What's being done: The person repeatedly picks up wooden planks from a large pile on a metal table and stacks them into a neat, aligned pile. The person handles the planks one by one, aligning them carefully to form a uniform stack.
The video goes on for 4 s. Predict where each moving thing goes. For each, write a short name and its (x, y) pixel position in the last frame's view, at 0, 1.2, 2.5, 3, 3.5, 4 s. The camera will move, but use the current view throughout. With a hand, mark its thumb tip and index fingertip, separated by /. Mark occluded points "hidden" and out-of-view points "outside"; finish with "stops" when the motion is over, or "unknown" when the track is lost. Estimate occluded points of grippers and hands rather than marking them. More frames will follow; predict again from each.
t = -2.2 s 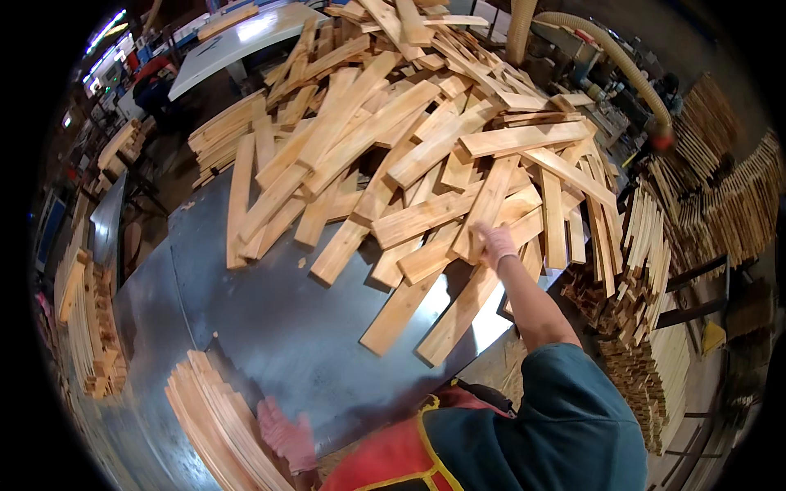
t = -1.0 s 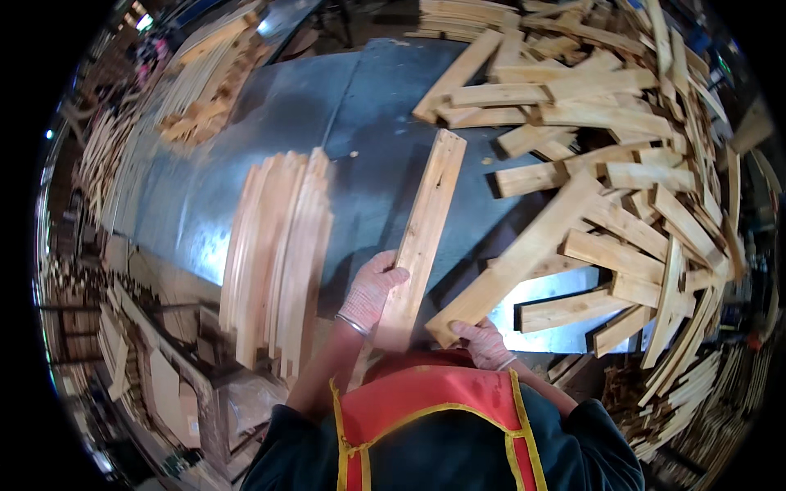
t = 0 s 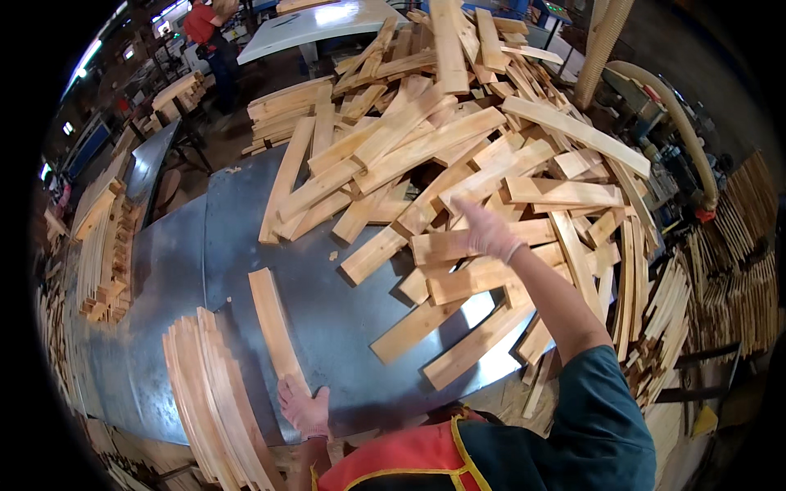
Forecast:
wooden plank: (497, 176) (345, 309) (239, 362) hidden hidden hidden
wooden plank: hidden hidden (392, 176) (268, 349) hidden hidden
wooden plank: hidden hidden (596, 182) (596, 182) (582, 189) (463, 245)
left hand: (320, 393)/(286, 375) (356, 434)/(324, 391) (374, 352)/(344, 324) (287, 416)/(267, 399) (333, 388)/(313, 360) (435, 339)/(410, 298)
right hand: (457, 241)/(455, 207) (352, 273)/(350, 265) (360, 220)/(372, 199) (429, 315)/(435, 292) (545, 228)/(542, 227) (566, 231)/(576, 194)

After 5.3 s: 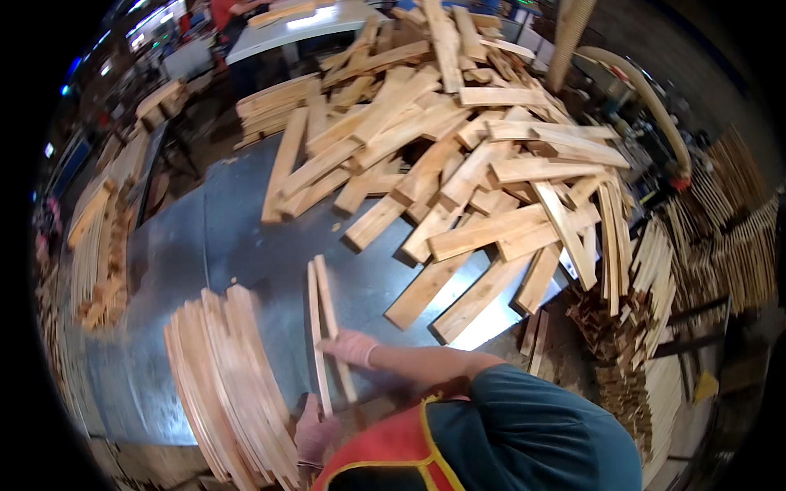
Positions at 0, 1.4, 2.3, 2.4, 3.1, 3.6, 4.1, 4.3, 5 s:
wooden plank: hidden (496, 269) (272, 354) (275, 350) (281, 360) hidden hidden hidden hidden
wooden plank: hidden (354, 241) (354, 241) (354, 241) (353, 251) (383, 291) (295, 334) (275, 354) (308, 353)
wooden plank: hidden hidden (487, 255) (487, 255) (341, 288) (286, 357) hidden hidden hidden
wooden plank: hidden hidden hidden hidden hidden hidden (504, 187) (504, 187) (418, 246)
left hand: (336, 409)/(320, 389) (413, 332)/(384, 300) (301, 411)/(272, 398) (307, 402)/(276, 389) (364, 321)/(354, 313) (316, 397)/(286, 385) (315, 385)/(292, 371) (302, 390)/(271, 373) (423, 320)/(396, 304)
right hand: (321, 346)/(332, 341) (474, 300)/(472, 293) (478, 263)/(467, 234) (481, 267)/(467, 237) (362, 252)/(347, 224) (395, 295)/(392, 315) (392, 316)/(382, 300) (485, 203)/(489, 199) (417, 294)/(420, 284)

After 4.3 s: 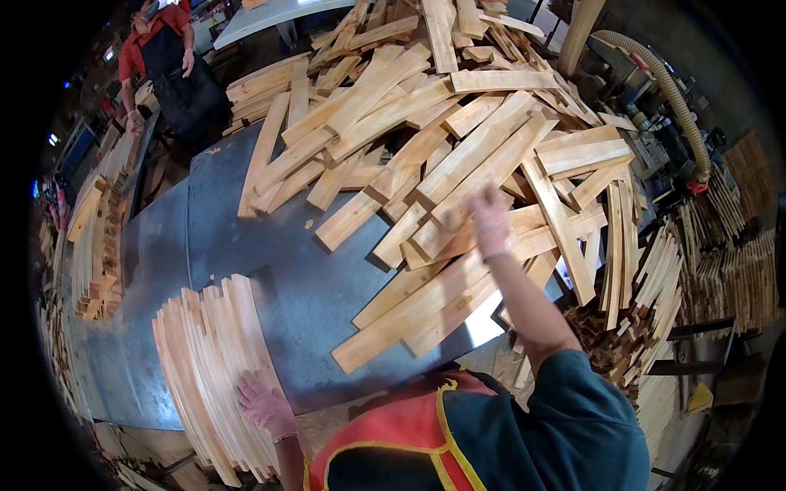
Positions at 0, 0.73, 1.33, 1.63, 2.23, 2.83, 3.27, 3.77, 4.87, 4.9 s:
wooden plank: (253, 350) (269, 361) hidden hidden hidden hidden hidden hidden hidden hidden
wooden plank: (485, 184) (379, 253) (308, 372) (260, 365) hidden hidden hidden hidden hidden hidden
wooden plank: hidden hidden (343, 328) (298, 358) hidden hidden hidden hidden hidden hidden
wooden plank: (424, 301) (424, 301) (424, 301) (424, 301) (455, 287) (342, 301) (273, 367) hidden hidden hidden
wooden plank: (559, 227) (559, 227) (559, 227) (559, 227) (555, 212) (474, 276) (347, 333) (281, 342) hidden hidden
wooden plank: hidden hidden hidden (480, 232) (480, 232) (480, 232) (480, 232) (480, 232) (369, 312) (359, 320)
wooden plank: hidden hidden hidden hidden hidden (544, 238) (544, 238) (544, 238) (465, 276) (462, 277)
left hand: (274, 388)/(245, 372) (387, 330)/(363, 309) (319, 409)/(314, 395) (312, 438)/(298, 425) (388, 357)/(365, 323) (356, 388)/(344, 373) (320, 419)/(295, 407) (329, 397)/(301, 370) (390, 369)/(387, 350) (381, 375)/(374, 356)
right hand: (466, 199)/(472, 193) (381, 303)/(389, 288) (347, 340)/(348, 332) (292, 363)/(298, 358) (536, 216)/(552, 205) (487, 286)/(466, 272) (356, 347)/(352, 343) (437, 282)/(431, 284) (464, 307)/(460, 293) (460, 309)/(456, 295)

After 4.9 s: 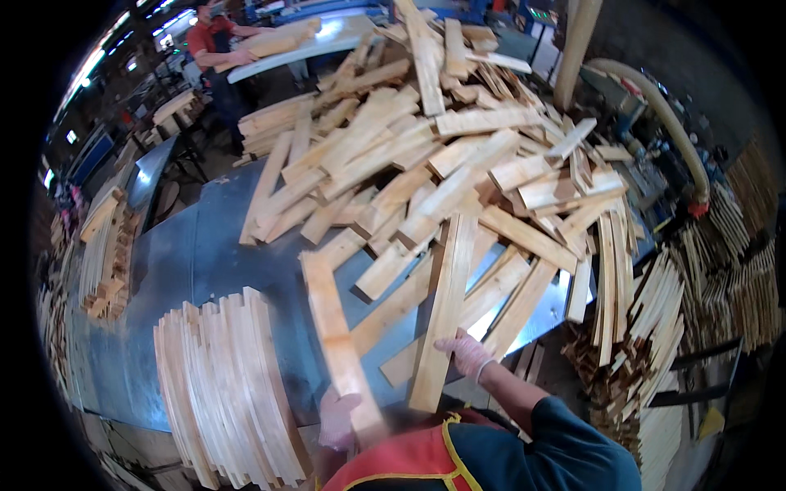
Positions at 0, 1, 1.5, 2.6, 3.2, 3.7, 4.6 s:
wooden plank: (526, 171) (518, 175) (444, 280) hidden hidden hidden hidden
bundle of wooden planks: hidden hidden hidden (272, 399) (292, 376) (242, 310) (277, 394)
left hand: (357, 399)/(353, 382) (380, 413)/(360, 382) (411, 362)/(393, 340) (276, 483)/(281, 480) (279, 395)/(276, 399) (249, 340)/(226, 334) (263, 423)/(252, 403)
right hand: (439, 342)/(437, 329) (505, 182)/(501, 191) (410, 375)/(407, 366) (306, 378)/(311, 373) (311, 351)/(320, 336) (281, 319)/(283, 274) (333, 389)/(333, 368)

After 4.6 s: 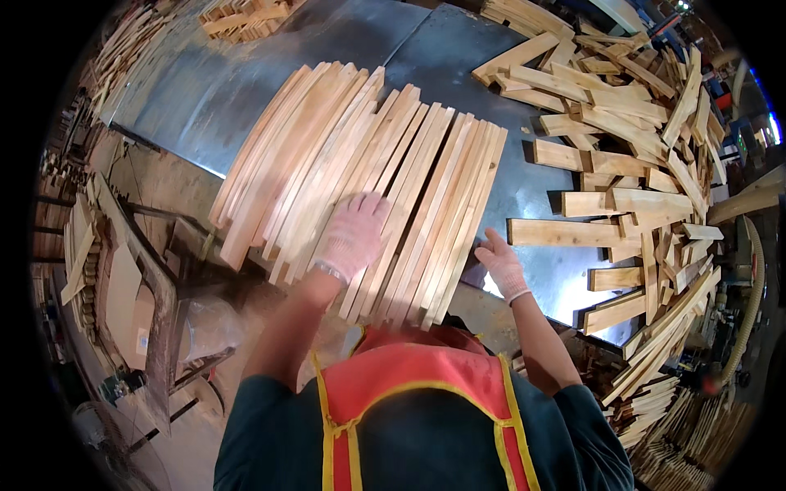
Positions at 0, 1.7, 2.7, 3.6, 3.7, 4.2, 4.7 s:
wooden plank: hidden (572, 231) (574, 242) (478, 188) stops
wooden plank: hidden hidden (656, 323) (526, 213) (518, 213) (369, 144) hidden
left hand: (381, 231)/(385, 204) (381, 194)/(381, 163) (529, 286)/(523, 282) (341, 219)/(328, 182) (425, 233)/(416, 190) (330, 201)/(332, 172) (467, 205)/(451, 168)
right hand: (473, 250)/(481, 232) (569, 251)/(578, 249) (643, 331)/(646, 324) (526, 196)/(529, 193) (521, 192)/(525, 189) (554, 281)/(564, 270) (637, 342)/(641, 353)

